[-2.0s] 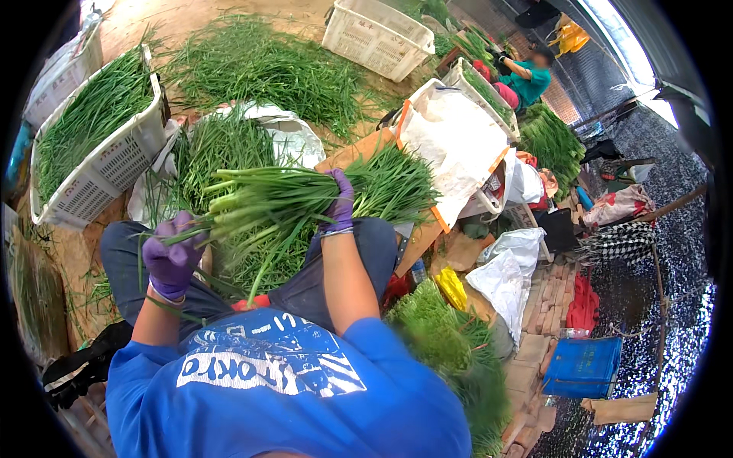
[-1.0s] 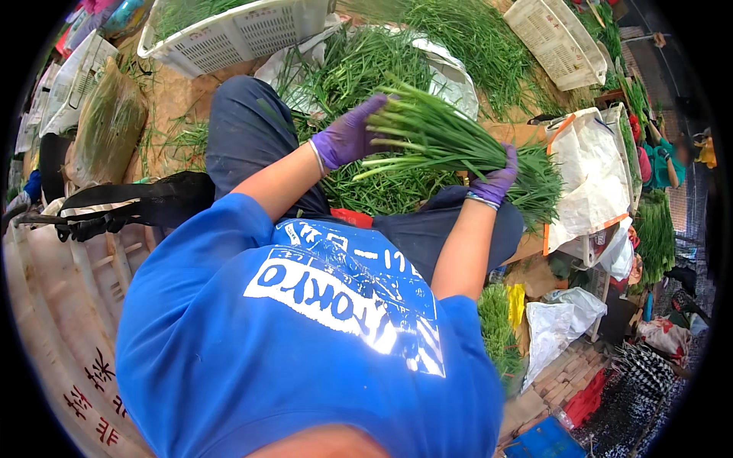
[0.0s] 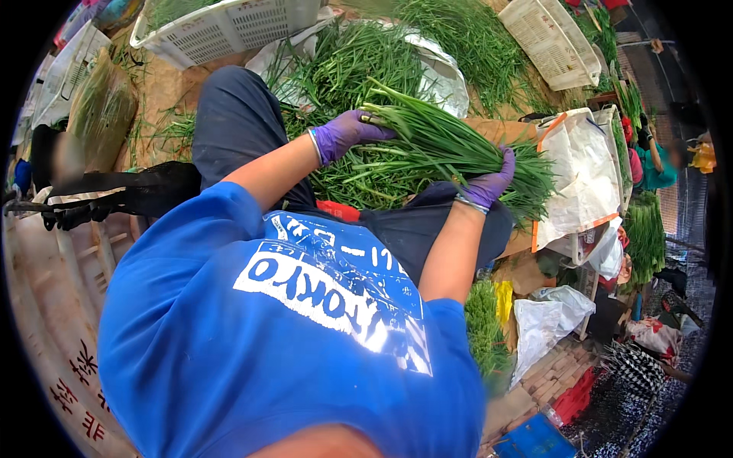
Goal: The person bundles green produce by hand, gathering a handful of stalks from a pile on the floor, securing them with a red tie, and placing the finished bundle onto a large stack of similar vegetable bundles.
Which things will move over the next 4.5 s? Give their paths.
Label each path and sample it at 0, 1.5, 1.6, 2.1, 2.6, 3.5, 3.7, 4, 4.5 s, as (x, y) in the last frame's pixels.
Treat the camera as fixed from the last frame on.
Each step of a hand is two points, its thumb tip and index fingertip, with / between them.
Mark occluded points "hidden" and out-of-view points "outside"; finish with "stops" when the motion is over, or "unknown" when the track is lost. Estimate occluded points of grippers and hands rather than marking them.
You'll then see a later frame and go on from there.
loose bunch of green chives: (452, 140) (465, 140) (468, 151) (464, 144) (465, 147) (451, 145) (451, 146) (466, 150) (465, 163)
left hand: (391, 132)/(399, 125) (327, 98)/(334, 97) (360, 107)/(372, 106) (402, 114)/(414, 119) (334, 83)/(347, 81) (386, 135)/(394, 124) (380, 133)/(382, 120) (351, 119)/(344, 115) (403, 133)/(407, 131)
right hand: (512, 150)/(504, 146) (536, 168)/(526, 161) (529, 167)/(519, 160) (518, 152)/(510, 148) (532, 164)/(525, 159) (516, 153)/(508, 147) (516, 153)/(508, 147) (529, 165)/(521, 159) (536, 177)/(528, 169)

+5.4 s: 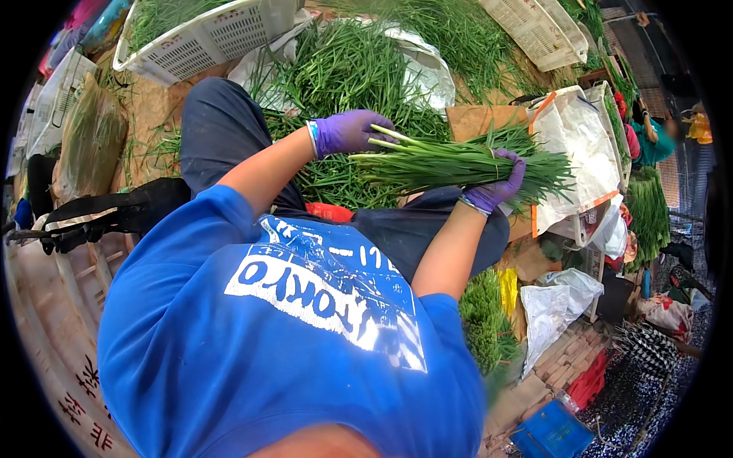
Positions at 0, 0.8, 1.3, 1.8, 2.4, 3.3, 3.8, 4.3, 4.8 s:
loose bunch of green chives: (458, 164) (472, 173) (471, 175) (465, 167) (469, 172) (468, 168) (472, 166) (453, 164) (449, 165)
left hand: (387, 145)/(392, 135) (409, 166)/(432, 147) (399, 171)/(414, 156) (405, 157)/(427, 142) (380, 155)/(375, 162) (415, 154)/(433, 146) (333, 128)/(339, 117) (385, 137)/(392, 133) (386, 158)/(396, 145)
right hand: (527, 166)/(517, 160) (539, 183)/(532, 178) (537, 181)/(529, 176) (530, 173)/(524, 166) (537, 181)/(531, 176) (514, 159)/(509, 158) (535, 177)/(528, 172) (519, 165)/(512, 161) (518, 162)/(509, 158)

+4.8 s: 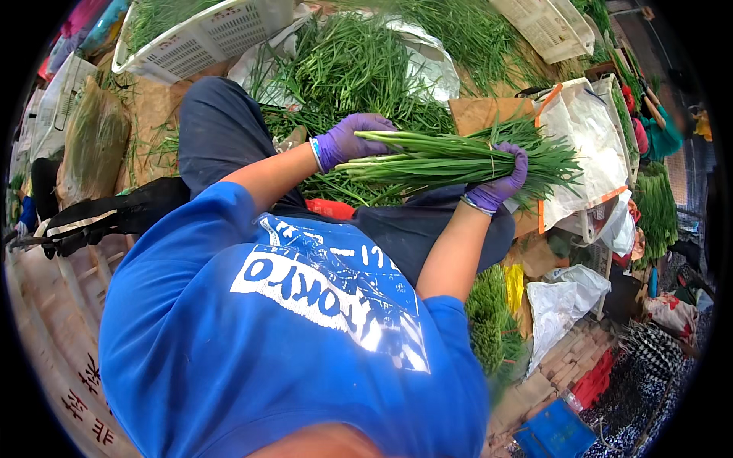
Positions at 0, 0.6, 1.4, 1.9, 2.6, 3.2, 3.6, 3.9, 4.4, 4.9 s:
loose bunch of green chives: (452, 160) (475, 169) (443, 165) (308, 134) (387, 154) (443, 207) (427, 189) (483, 209) (451, 139) (414, 65)
left hand: (388, 153)/(399, 140) (310, 136)/(316, 119) (329, 139)/(322, 132) (339, 112)/(361, 125) (313, 175)/(331, 168) (420, 158)/(439, 155) (425, 130)/(441, 124) (406, 116)/(421, 109) (381, 102)/(399, 98) (400, 109)/(446, 110)
right hand: (524, 157)/(515, 153) (535, 173)/(528, 167) (487, 169)/(478, 163) (320, 144)/(329, 135) (443, 169)/(429, 148) (469, 240)/(514, 216) (407, 277)/(457, 235) (563, 297)/(568, 279) (506, 195)/(525, 181) (358, 229)/(358, 188)

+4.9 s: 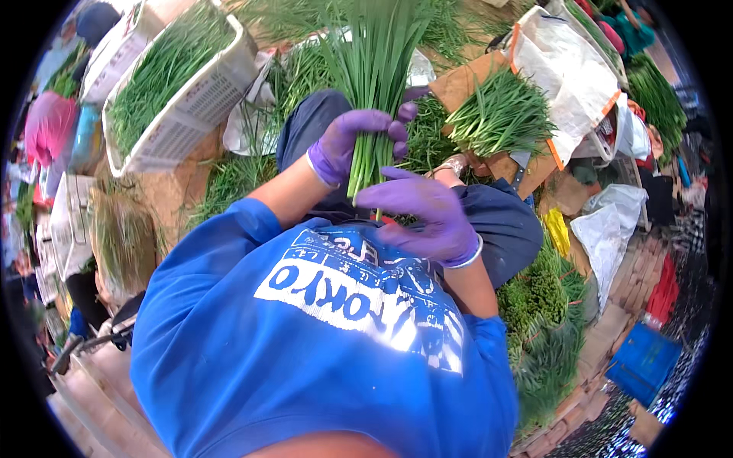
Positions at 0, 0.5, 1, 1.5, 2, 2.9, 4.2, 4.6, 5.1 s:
loose bunch of green chives: (378, 80) (393, 119) (351, 95) (388, 113) (419, 120) (457, 126) (438, 124) (427, 126) (428, 129)
left hand: (383, 123)/(423, 106) (404, 151)/(420, 141) (360, 116)/(383, 103) (402, 156)/(416, 132) (416, 194)/(431, 166) (391, 45)/(409, 30) (314, 25)/(314, 15) (439, 70)/outside (445, 102)/(443, 77)
right hand: (388, 239)/(375, 206) (400, 200)/(396, 174) (435, 247)/(425, 241) (412, 176)/(406, 157) (391, 209)/(392, 193) (417, 203)/(419, 186) (409, 203)/(412, 199) (404, 208)/(407, 202) (403, 214)/(404, 201)

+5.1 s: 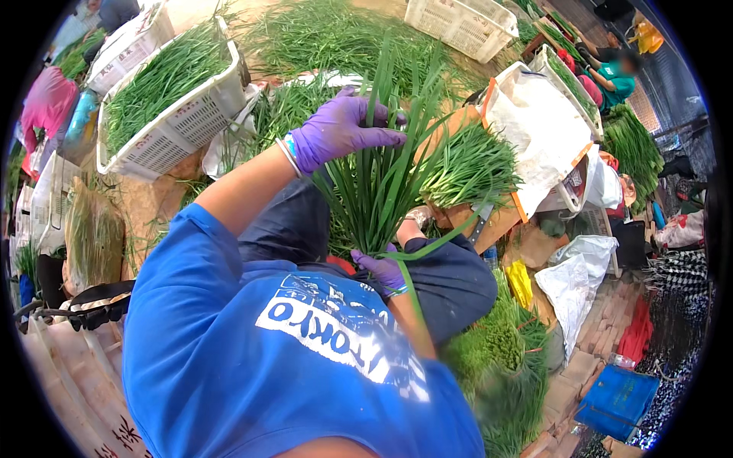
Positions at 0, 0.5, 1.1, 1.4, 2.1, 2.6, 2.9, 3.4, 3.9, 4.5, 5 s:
loose bunch of green chives: (384, 172) (380, 176) (355, 171) (327, 183) (331, 183) (340, 210) (333, 207) (302, 190) (303, 187) (304, 185) (457, 102)
left hand: (397, 143)/(400, 120) (374, 97)/(388, 111) (304, 89)/(328, 108) (302, 93)/(365, 100) (205, 61)/(243, 39) (319, 175)/(326, 159) (296, 162)/(306, 162) (257, 161)/(271, 157) (261, 164)/(288, 154) (262, 155)/(293, 150) (230, 158)/(240, 141)
right hand: (356, 255)/(358, 242) (353, 253)/(355, 242) (388, 238)/(403, 211) (391, 246)/(399, 211) (391, 241)/(399, 211) (393, 239)/(390, 215) (376, 232)/(374, 209) (352, 215)/(349, 192) (350, 212)/(347, 189) (347, 210)/(343, 189) (460, 165)/(477, 151)

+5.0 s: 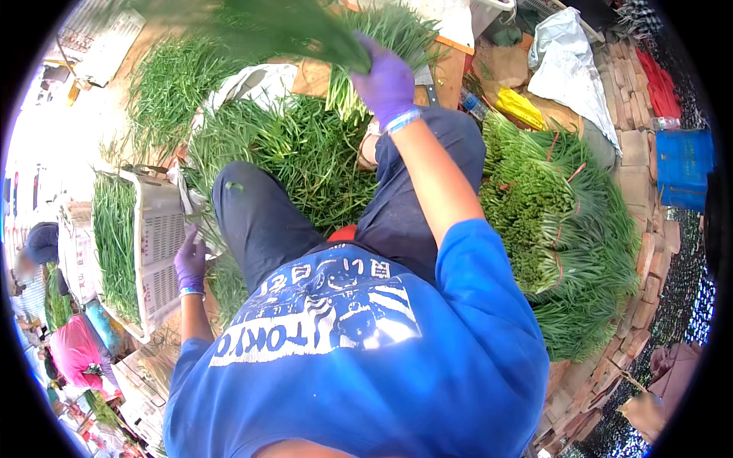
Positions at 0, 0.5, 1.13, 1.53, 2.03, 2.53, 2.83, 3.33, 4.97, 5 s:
loose bunch of green chives: (292, 29) (373, 54) (376, 60) (394, 56) (404, 62) (404, 62) (404, 62) (404, 62) (369, 60) (370, 59)
chive bundle with red tie: (574, 172) (574, 172) (574, 172) (574, 172) (577, 183) (656, 340) (554, 307) (562, 276) (550, 151) (550, 151)
left hand: (202, 243)/(195, 226) (218, 239)/(213, 222) (337, 81)/(332, 82) (281, 148)/(289, 139) (318, 156)/(334, 167) (298, 139)/(314, 147) (321, 145)/(335, 154) (282, 145)/(300, 150) (336, 83)/(316, 79) (337, 87)/(326, 78)
right hand: (350, 70)/(352, 44) (345, 85)/(345, 91) (345, 105)/(347, 103) (361, 73)/(397, 70) (570, 209)/(565, 166) (642, 328)/(657, 317) (544, 327)/(546, 300) (551, 299)/(567, 265) (406, 79)/(406, 102) (404, 76)/(402, 97)

